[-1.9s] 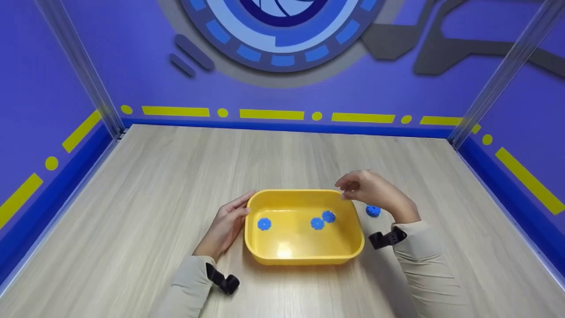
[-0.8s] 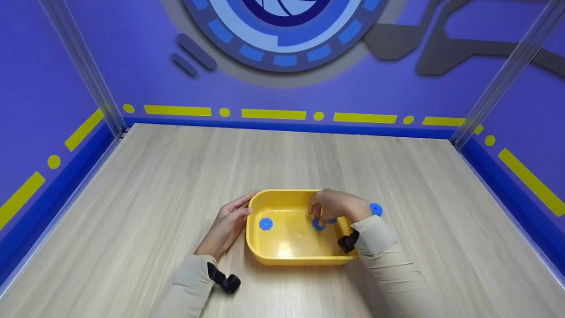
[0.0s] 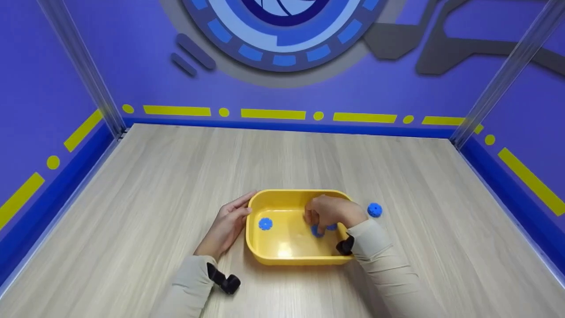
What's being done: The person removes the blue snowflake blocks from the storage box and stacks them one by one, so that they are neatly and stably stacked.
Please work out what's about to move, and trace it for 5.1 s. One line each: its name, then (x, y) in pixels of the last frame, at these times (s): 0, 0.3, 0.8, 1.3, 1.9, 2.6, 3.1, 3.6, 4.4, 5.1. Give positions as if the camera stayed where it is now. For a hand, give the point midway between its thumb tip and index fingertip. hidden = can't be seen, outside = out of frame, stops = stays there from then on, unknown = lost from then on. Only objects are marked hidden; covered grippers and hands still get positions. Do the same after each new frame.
blue snowflake block: (317, 231) (318, 232) (317, 233) (319, 233) (322, 224) (330, 215) (342, 207) (358, 201) (375, 204) (375, 207)
right hand: (318, 231) (318, 232) (319, 236) (321, 234) (323, 227) (332, 216) (347, 207) (364, 201) (383, 204) (383, 206)

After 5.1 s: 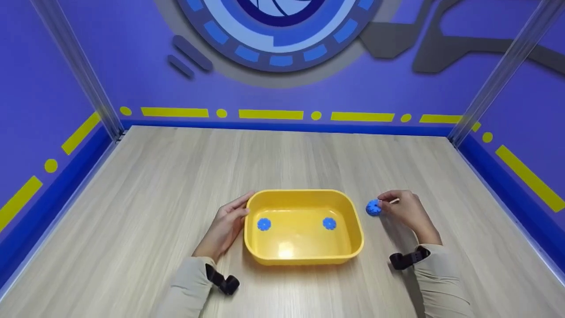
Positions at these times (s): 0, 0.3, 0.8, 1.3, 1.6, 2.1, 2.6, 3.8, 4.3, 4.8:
blue snowflake block: (264, 224) (264, 224) (264, 224) (264, 224) (264, 224) (264, 224) (264, 224) (273, 229) (279, 229) (290, 224)
right hand: (381, 205) (380, 205) (379, 199) (359, 193) (336, 195) (297, 204) (274, 220) (277, 233) (283, 230) (292, 225)

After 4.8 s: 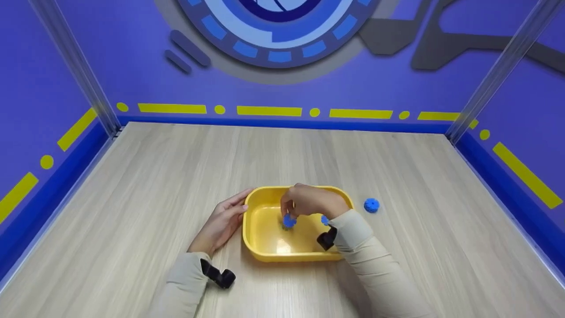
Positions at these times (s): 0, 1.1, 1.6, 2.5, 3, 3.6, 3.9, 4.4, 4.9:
blue snowflake block: (289, 221) (330, 197) (350, 195) (372, 199) stops
right hand: (291, 222) (334, 197) (355, 195) (378, 200) (381, 200) (379, 203) (381, 200) (368, 197) (344, 201)

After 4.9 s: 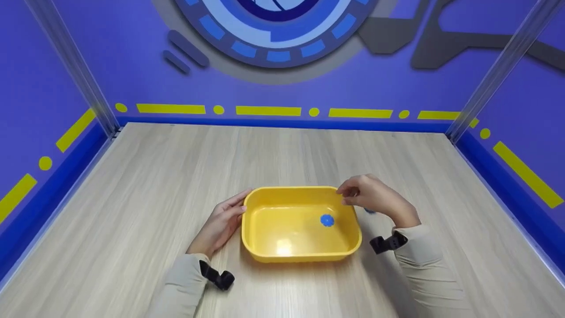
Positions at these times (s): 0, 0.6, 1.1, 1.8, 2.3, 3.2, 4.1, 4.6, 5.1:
blue snowflake block: (327, 220) (327, 220) (326, 221) (318, 225) (316, 225) (320, 212) (338, 197) (353, 193) (365, 198)
right hand: (343, 202) (330, 212) (329, 222) (323, 227) (320, 226) (324, 213) (343, 198) (359, 195) (370, 198)

